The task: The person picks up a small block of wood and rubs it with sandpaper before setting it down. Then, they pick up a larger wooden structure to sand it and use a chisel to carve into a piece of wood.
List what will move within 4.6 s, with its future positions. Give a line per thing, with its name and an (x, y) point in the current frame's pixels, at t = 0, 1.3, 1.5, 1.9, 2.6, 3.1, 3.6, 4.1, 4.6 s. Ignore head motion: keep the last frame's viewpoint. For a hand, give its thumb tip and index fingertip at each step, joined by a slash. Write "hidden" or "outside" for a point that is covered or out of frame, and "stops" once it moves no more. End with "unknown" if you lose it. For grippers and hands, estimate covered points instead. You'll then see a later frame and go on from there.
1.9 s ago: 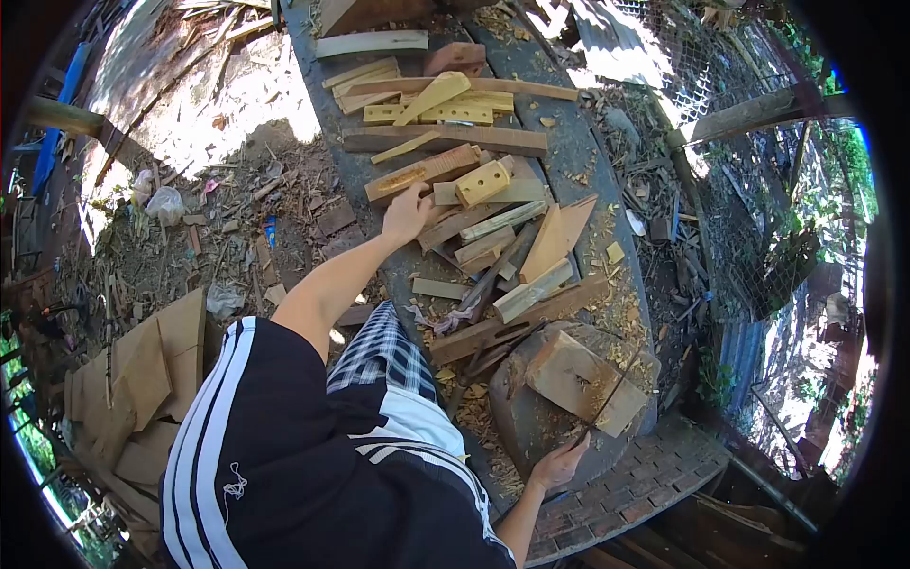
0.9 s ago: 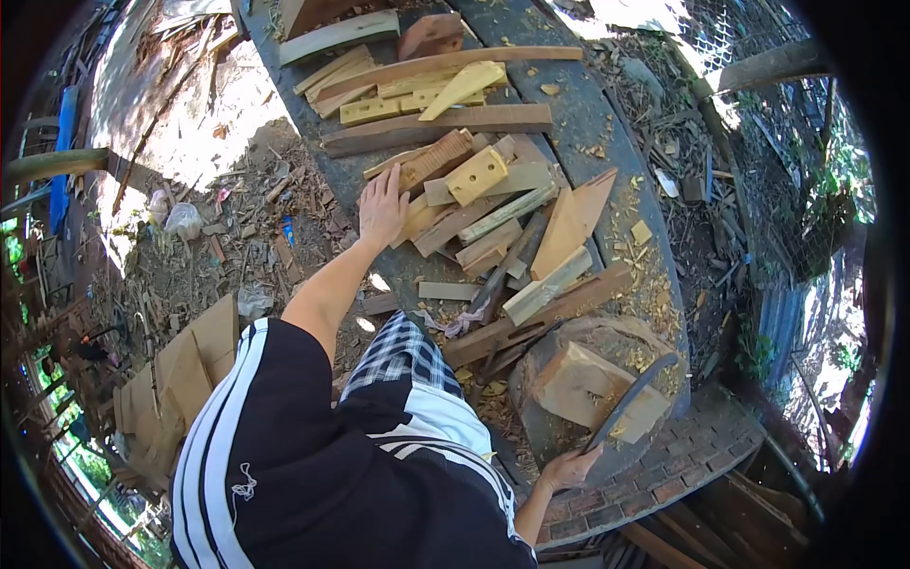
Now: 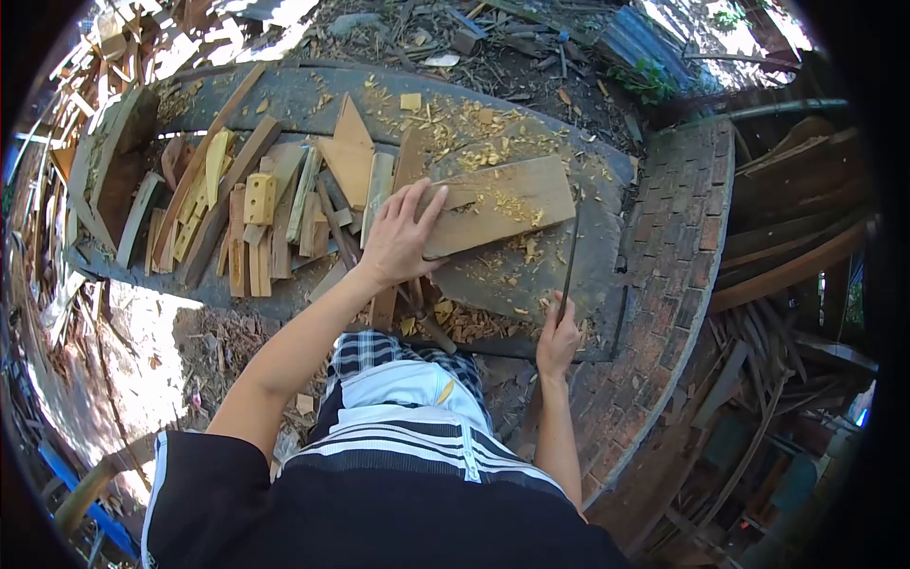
curved machete: (569, 270) (540, 209) (540, 210) (601, 216) (615, 243) (665, 288) (618, 268) (595, 257) (592, 237)
left hand: (444, 255)/(445, 185) (380, 271)/(369, 235) (403, 334)/(409, 313) outside (575, 464)/(586, 456) (535, 479)/(555, 457) (539, 307)/(551, 271) (471, 235)/(467, 160) (472, 247)/(467, 166)
right hand: (556, 303)/(560, 291) (557, 252)/(569, 230) (541, 269)/(555, 246) (583, 267)/(601, 251) (602, 273)/(608, 259) (635, 337)/(644, 322) (601, 323)/(612, 303) (595, 294)/(603, 274) (592, 259)/(603, 239)

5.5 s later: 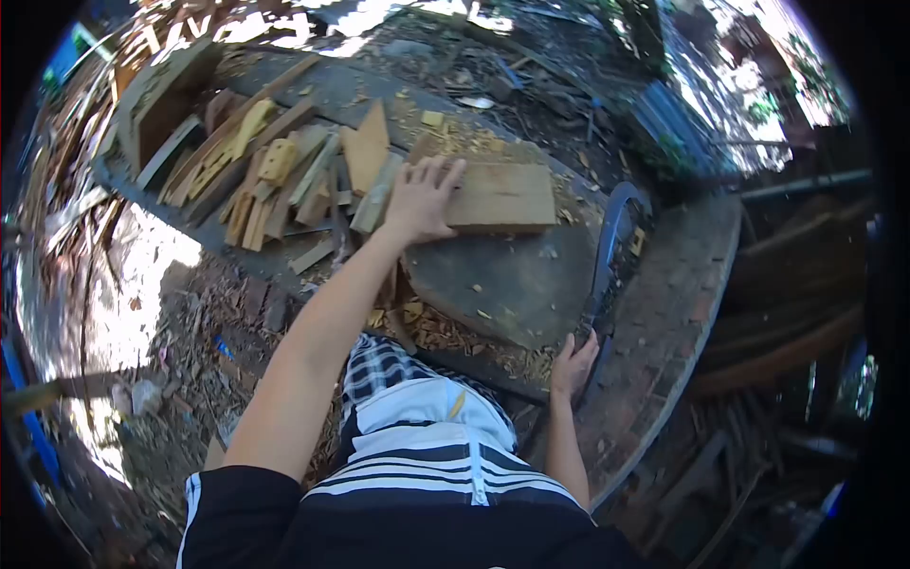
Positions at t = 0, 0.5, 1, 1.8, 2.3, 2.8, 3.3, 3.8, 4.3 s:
curved machete: (603, 270) (572, 316) hidden hidden hidden hidden hidden hidden hidden
large thick wooden block with a knot: (486, 196) (429, 163) (350, 180) (501, 207) (487, 207) stops
left hand: (452, 233)/(463, 162) (424, 221)/(398, 164) (362, 251)/(327, 218) (478, 247)/(486, 177) (205, 447)/(259, 434) (155, 248)/(181, 261) (127, 231)/(143, 255) (107, 311)/(132, 339) (347, 237)/(352, 237)
right hand: (572, 338)/(593, 332) (546, 370)/(563, 364) (554, 371)/(564, 367) (553, 387)/(566, 375) (500, 278)/(511, 255) (452, 273)/(462, 247) (437, 265)/(447, 240) (448, 236)/(457, 210) (458, 202)/(469, 181)

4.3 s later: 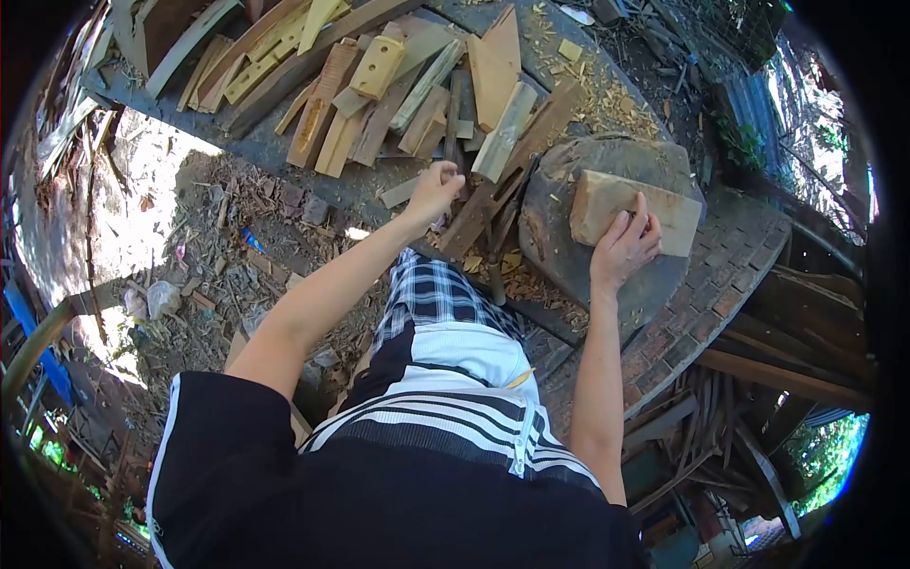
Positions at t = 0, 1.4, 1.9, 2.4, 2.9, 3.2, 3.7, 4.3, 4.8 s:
reddish-brown wooden bar: (323, 104) (330, 90) (318, 129) (452, 145) (458, 188) stops
grey-brown wooden plank: (381, 119) (381, 119) (381, 119) (381, 119) (381, 119) (381, 119) (394, 129) (397, 131) (413, 145)
chisel with wooden handle: (495, 270) (495, 270) (495, 270) (495, 270) (495, 270) (495, 270) (495, 270) (490, 259) (535, 281)
left hand: (468, 185)/(465, 177) (330, 133)/(304, 121) (318, 148)/(329, 147) (433, 201)/(422, 155) (414, 184)/(374, 141) (389, 157)/(359, 124) (353, 176)/(378, 173) (373, 201)/(367, 177) (412, 211)/(421, 176)
right hand: (623, 213)/(640, 195) (511, 243)/(504, 231) (486, 250)/(482, 239) (501, 271)/(499, 260) (509, 277)/(509, 268) (509, 286)/(508, 278) (503, 282)/(509, 267) (481, 269)/(494, 261) (538, 311)/(551, 299)

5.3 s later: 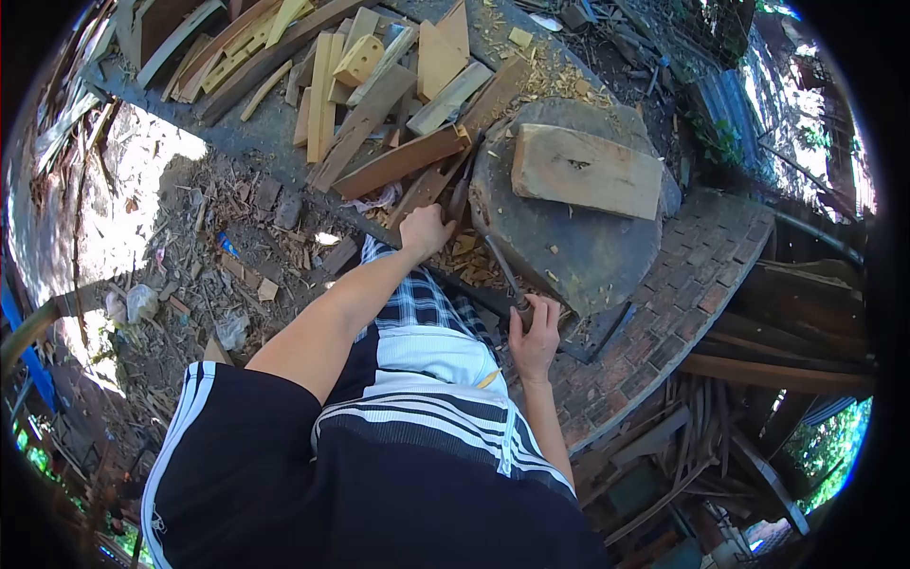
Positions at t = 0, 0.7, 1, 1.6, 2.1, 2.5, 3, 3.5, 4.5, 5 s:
reddish-brown wooden bar: (402, 161) (402, 161) (402, 161) (402, 161) (408, 153) (361, 100) (269, 99) stops
grey-brown wooden plank: (363, 128) (363, 128) (363, 128) (363, 128) (363, 128) (369, 120) (378, 109) (295, 74) (292, 90) (292, 90)
chisel with wooden handle: (510, 282) (560, 287) (572, 274) (621, 242) stops
short narrow wooden stick: (458, 199) (458, 199) (434, 240) (419, 227) (408, 220) stops
left hand: (452, 225)/(438, 221) (443, 239)/(436, 233) (429, 245)/(433, 250) (424, 242)/(425, 210) (390, 180)/(385, 145) (356, 137)/(341, 127) (360, 147)/(350, 104) (299, 100)/(285, 67) (363, 140)/(362, 133) (366, 136)/(365, 131)
right hand: (516, 310)/(529, 296) (566, 316)/(580, 306) (579, 300)/(592, 287) (581, 257)/(592, 242) (564, 252)/(575, 235) (559, 248)/(569, 233) stops

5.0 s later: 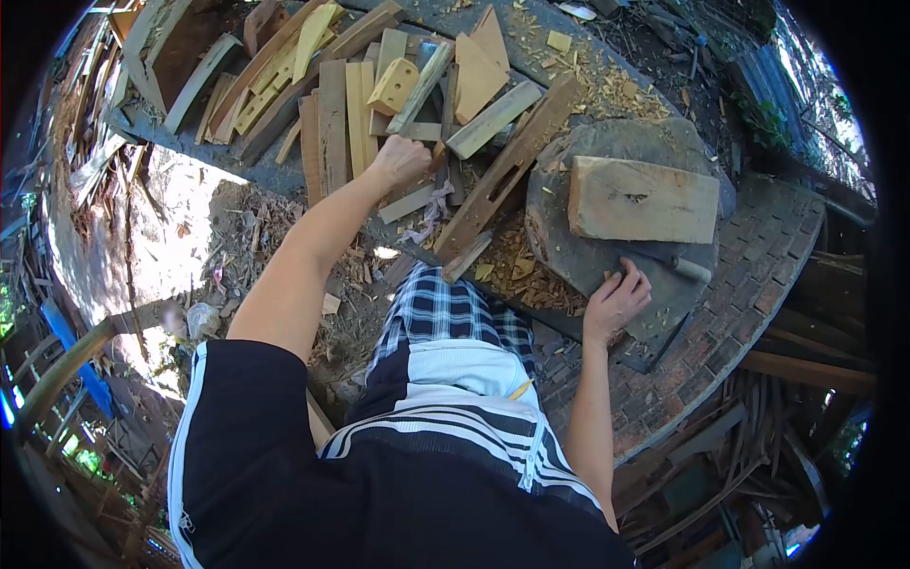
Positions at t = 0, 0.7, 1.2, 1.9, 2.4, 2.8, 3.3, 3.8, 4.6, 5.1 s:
rolled brown sandpaper: hidden hidden hidden hidden (488, 153) (483, 169) (502, 205) (570, 193) (562, 186) (561, 184)
left hand: (414, 165)/(413, 160) (416, 182)/(409, 171) (377, 213)/(377, 208) (393, 207)/(397, 200) (408, 189)/(402, 170) (464, 177)/(476, 181) (481, 239)/(477, 205) (375, 170)/(377, 162) (333, 177)/(311, 160) (321, 186)/(293, 166)
right hand: (618, 274)/(627, 259) (621, 273)/(629, 259) (485, 218)/(484, 197) (489, 163)/(491, 165) (495, 168)/(494, 169) (487, 214)/(487, 203) (505, 197)/(494, 200) (568, 210)/(587, 182) (564, 205)/(579, 180) unknown

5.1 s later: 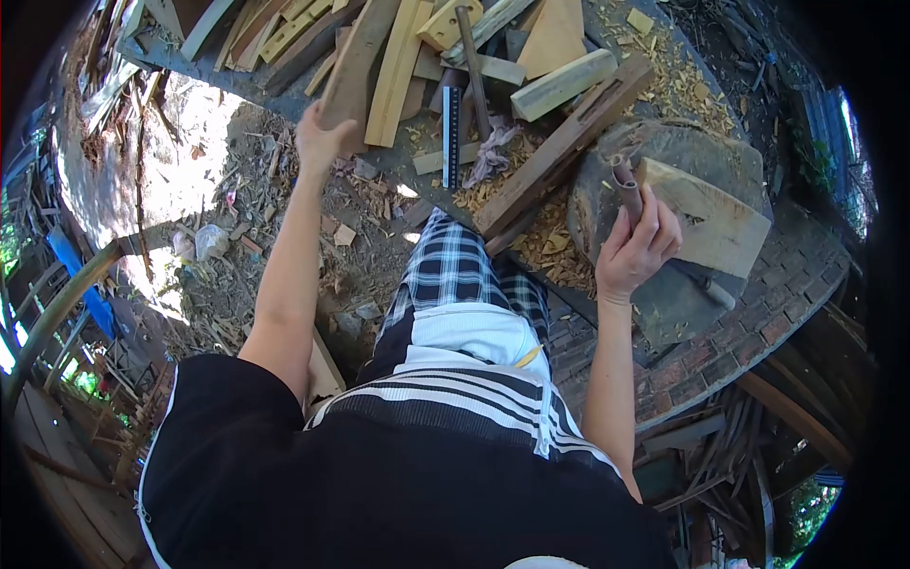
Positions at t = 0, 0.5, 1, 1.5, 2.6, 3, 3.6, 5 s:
grey-brown wooden plank: (355, 64) (328, 48) stops
yellow grooved wooden board: (397, 73) (400, 55) (411, 113) (692, 255) (676, 256) (689, 250) (693, 255) (712, 289)
rolled brown sandpaper: (627, 187) (626, 185) (655, 203) (747, 230) (739, 208) (681, 264) (700, 242) (736, 260)
left hand: (353, 125)/(324, 101) (408, 115)/(377, 86) (389, 156)/(390, 133) (643, 273)/(672, 223) (620, 233)/(645, 222) (617, 223)/(643, 212) (623, 235)/(645, 218) (698, 268)/(709, 233)

